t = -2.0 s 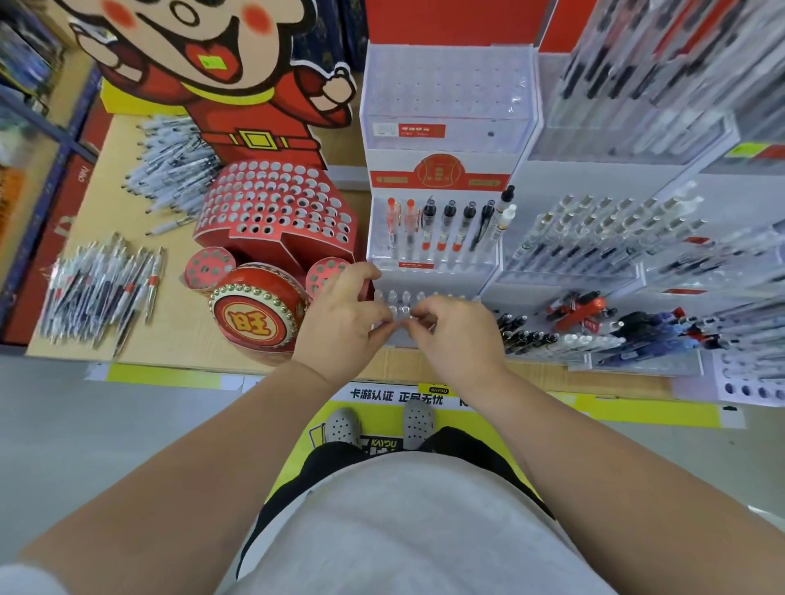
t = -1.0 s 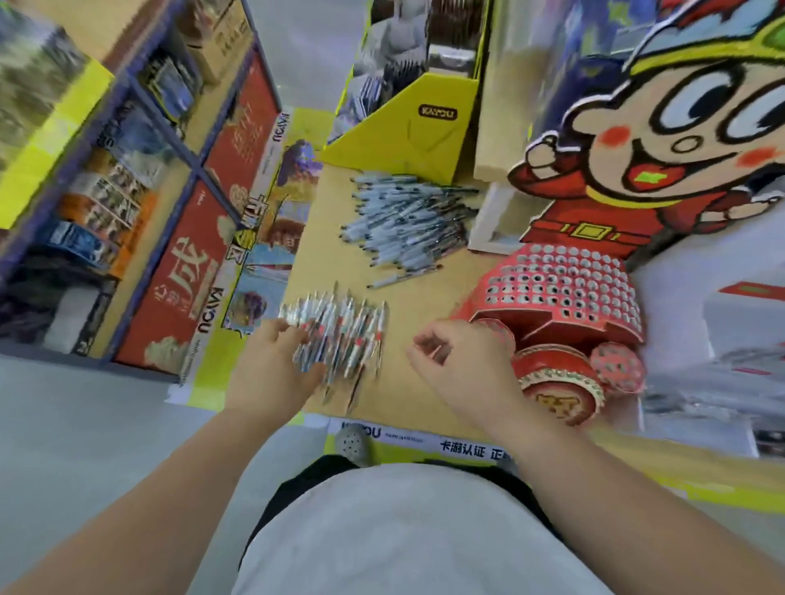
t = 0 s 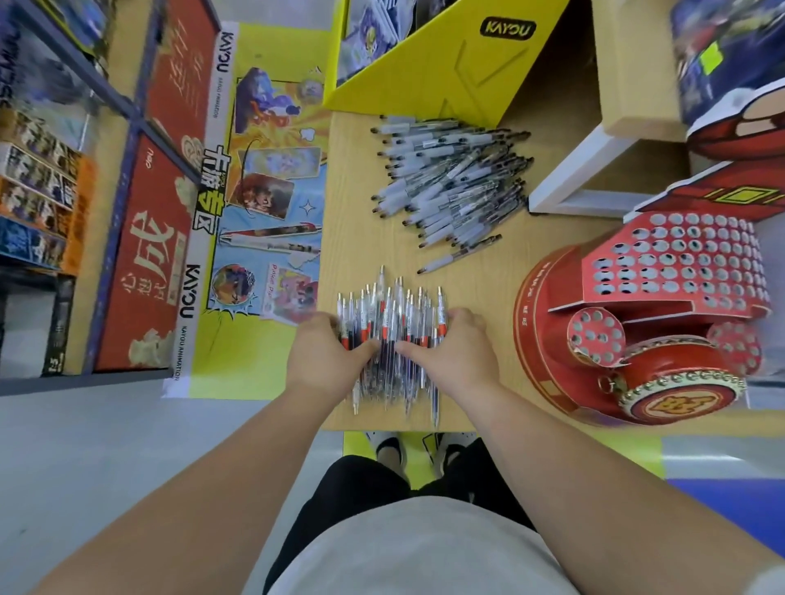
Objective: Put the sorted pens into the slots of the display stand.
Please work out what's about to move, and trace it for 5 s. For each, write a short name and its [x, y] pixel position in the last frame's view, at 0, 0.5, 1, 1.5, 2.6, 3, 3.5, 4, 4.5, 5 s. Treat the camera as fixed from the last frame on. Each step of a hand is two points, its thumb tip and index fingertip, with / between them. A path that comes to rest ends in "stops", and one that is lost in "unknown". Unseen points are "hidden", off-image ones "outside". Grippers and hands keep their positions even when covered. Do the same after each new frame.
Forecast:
pile of clear pens with red labels: [390, 341] [406, 339] [409, 341] [409, 341] [420, 343] stops
bunch of clear pens: hidden hidden hidden hidden [361, 348] [365, 348] [371, 347] [399, 350] [495, 361] [735, 434]
clear gel pen: hidden hidden hidden hidden hidden hidden hidden [470, 315] [544, 332] outside
clear gel pen: hidden hidden hidden hidden [473, 336] [479, 328] [473, 316] [502, 332] [589, 351] outside
left hand: [376, 336]/[336, 325] [397, 340]/[364, 325] [392, 338]/[362, 319] [386, 339]/[366, 331] [367, 326]/[365, 327] [376, 324]/[385, 325] [389, 323]/[381, 320] [419, 336]/[414, 317] [544, 337]/[479, 309] [777, 398]/[768, 394]
right hand: [396, 339]/[451, 308] [422, 339]/[457, 307] [437, 338]/[455, 323] [439, 337]/[455, 323] [455, 337]/[465, 346] [472, 341]/[491, 357] [476, 334]/[486, 335] [466, 325]/[469, 331] [532, 364]/[552, 376] outside

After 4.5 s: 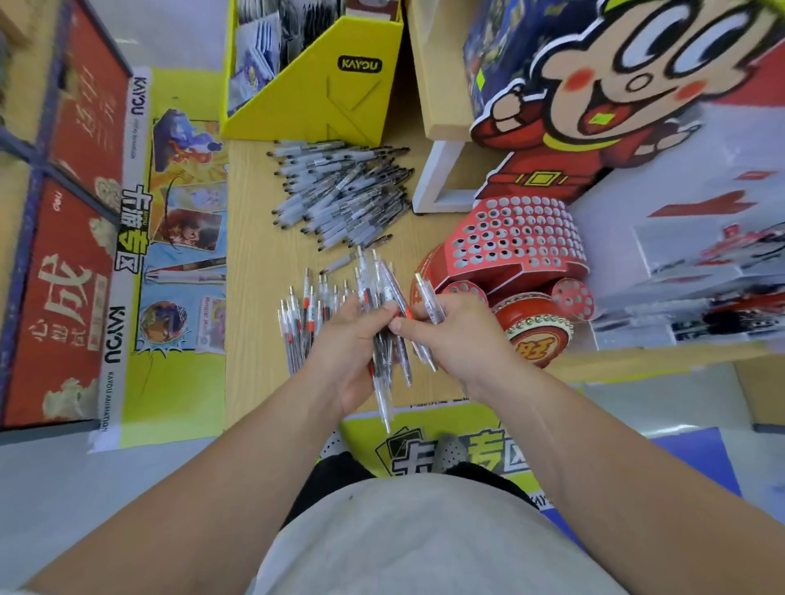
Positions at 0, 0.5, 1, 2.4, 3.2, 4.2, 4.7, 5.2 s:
bunch of clear pens: [375, 331] [542, 352] [695, 351] [694, 229] [667, 233] [669, 239] [687, 235] [663, 240]
clear gel pen: [395, 294] [609, 310] outside outside outside outside stops
clear gel pen: [430, 304] [649, 331] outside outside outside outside outside outside
left hand: [401, 301]/[364, 293] [563, 318]/[561, 318] [718, 307]/[720, 313] [751, 191]/[698, 189] [709, 193]/[675, 190] [709, 201]/[681, 198] [727, 198]/[704, 191] [705, 200]/[670, 198]
right hand: [392, 323]/[404, 328] [608, 328]/[608, 350] outside outside outside outside outside outside

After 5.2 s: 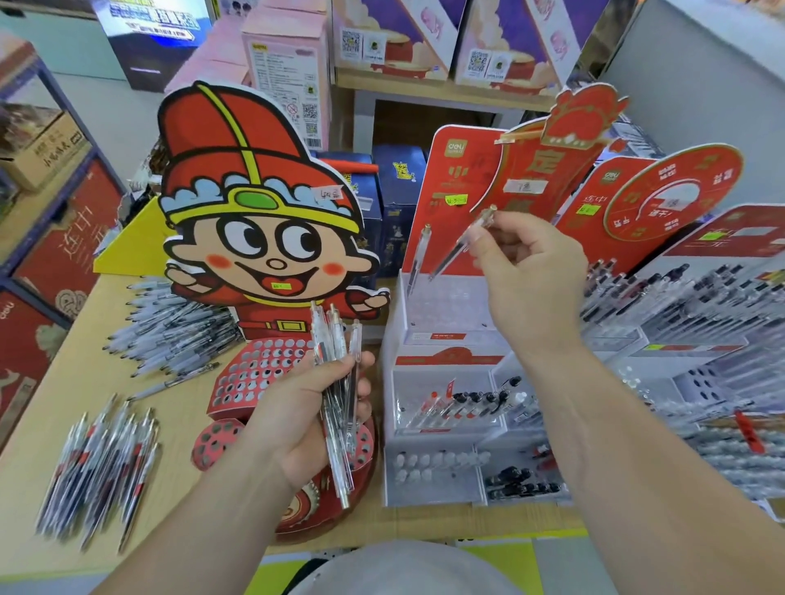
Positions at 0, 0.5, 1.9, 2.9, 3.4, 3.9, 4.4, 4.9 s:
bunch of clear pens: [337, 395] [336, 398] [363, 395] [352, 385] [352, 384] [352, 387] [362, 392] [386, 387]
clear gel pen: [461, 245] [434, 260] stops
clear gel pen: hidden hidden [393, 371] [472, 243] [451, 258] stops
left hand: [359, 360]/[369, 351] [361, 364]/[370, 351] [397, 368]/[402, 348] [371, 347]/[384, 335] [373, 345]/[381, 335] [374, 348]/[379, 334] [393, 364]/[397, 345] [420, 354]/[424, 344]
right hand: [475, 225]/[473, 219] [439, 242]/[443, 248] [412, 324]/[413, 340] [490, 218]/[495, 219] [465, 233]/[467, 243] [453, 238]/[458, 248] [422, 296]/[429, 310] [427, 325]/[435, 325]

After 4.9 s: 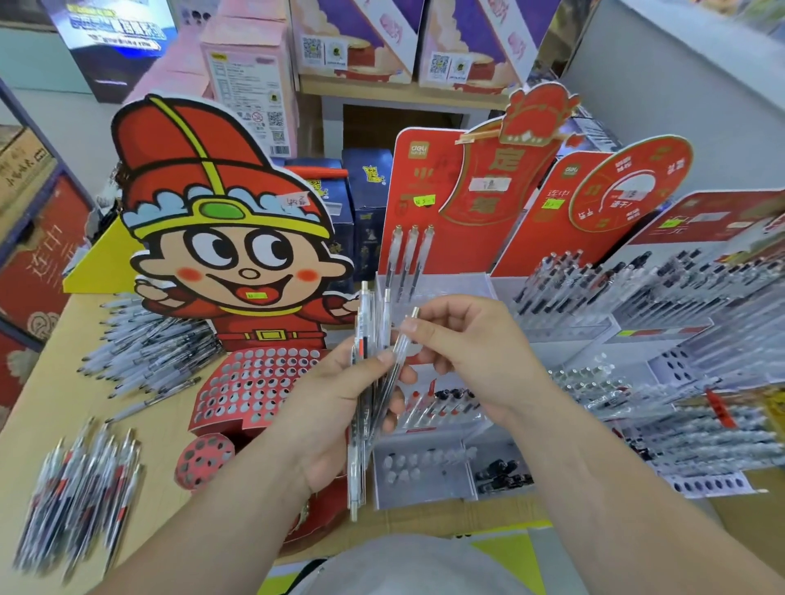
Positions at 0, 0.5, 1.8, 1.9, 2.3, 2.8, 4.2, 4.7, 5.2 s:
bunch of clear pens: [365, 390] [371, 385] [345, 382] [345, 383] [347, 386] [358, 391] [348, 387] [346, 387] [362, 390]
clear gel pen: [395, 366] [405, 357] [440, 255] [437, 260] stops
clear gel pen: hidden hidden hidden hidden hidden [387, 346] [466, 246] [447, 262] [449, 261]
left hand: [397, 355]/[401, 345] [401, 352]/[407, 334] [371, 354]/[370, 344] [371, 353]/[371, 344] [371, 354]/[370, 347] [402, 369]/[393, 360] [372, 350]/[380, 340] [370, 353]/[378, 342] [395, 365]/[401, 356]
right hand: [403, 326]/[411, 326] [417, 318]/[425, 315] [450, 234]/[455, 227] [445, 237]/[451, 232] [441, 242]/[447, 242] [401, 306]/[410, 311] [485, 224]/[488, 230] [457, 245]/[460, 255] [411, 293]/[420, 301]

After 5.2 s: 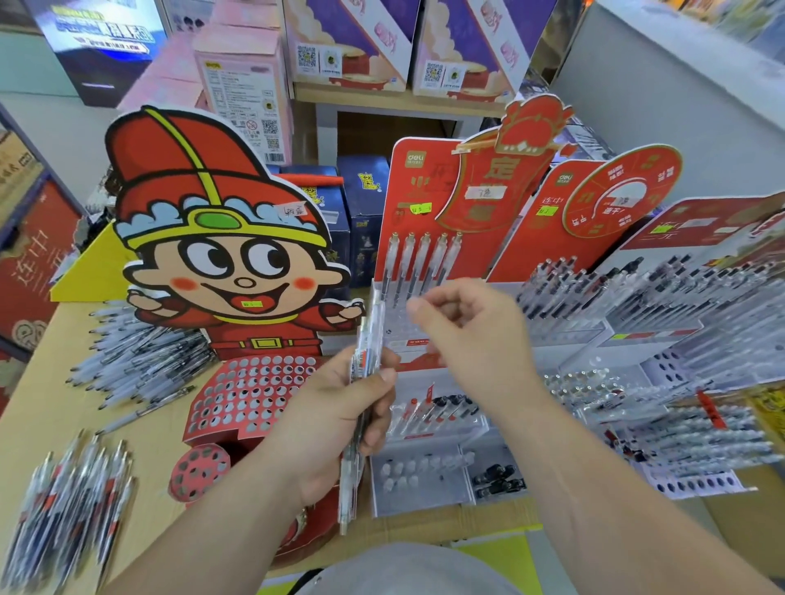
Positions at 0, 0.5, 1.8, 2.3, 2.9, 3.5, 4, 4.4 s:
bunch of clear pens: [361, 399] [374, 430] [362, 386] [360, 384] [361, 389] [356, 396] [344, 378] [404, 366]
clear gel pen: hidden [405, 357] [479, 249] [470, 260] [457, 268] stops
left hand: [393, 373]/[399, 364] [416, 373]/[430, 379] [374, 325]/[388, 333] [374, 325]/[388, 333] [376, 328]/[390, 334] [372, 328]/[389, 335] [353, 306]/[362, 321] [415, 310]/[417, 329]
right hand: [409, 301]/[418, 309] [427, 328]/[426, 331] [496, 222]/[504, 233] [485, 240]/[490, 252] [468, 246]/[472, 258] [472, 250]/[476, 254] [347, 416]/[379, 410] [421, 413]/[430, 399]

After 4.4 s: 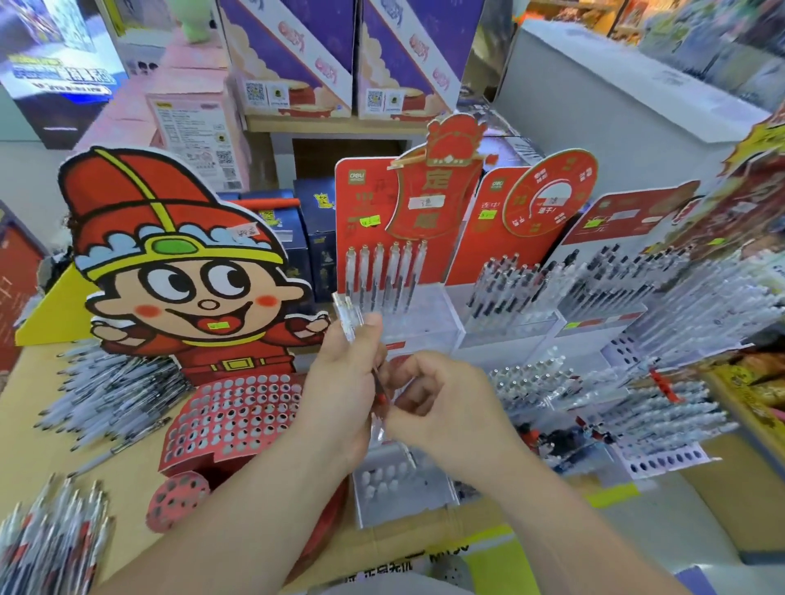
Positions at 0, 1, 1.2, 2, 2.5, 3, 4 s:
bunch of clear pens: [365, 368] [472, 386] [444, 382] [334, 332] [332, 333] [332, 335] [383, 352]
clear gel pen: [383, 411] [583, 328] [562, 306] [458, 253] [449, 255] [429, 270] [442, 260]
left hand: [372, 315]/[374, 332] [489, 365]/[496, 366] [461, 347]/[460, 357] [368, 326]/[360, 321] [367, 329]/[356, 319] [367, 329]/[352, 313] [401, 327]/[422, 340]
right hand: [384, 411]/[390, 396] [587, 314]/[585, 303] [580, 290]/[579, 277] [461, 232]/[460, 217] [454, 236]/[456, 221] [429, 249]/[430, 234] [413, 306]/[410, 294]

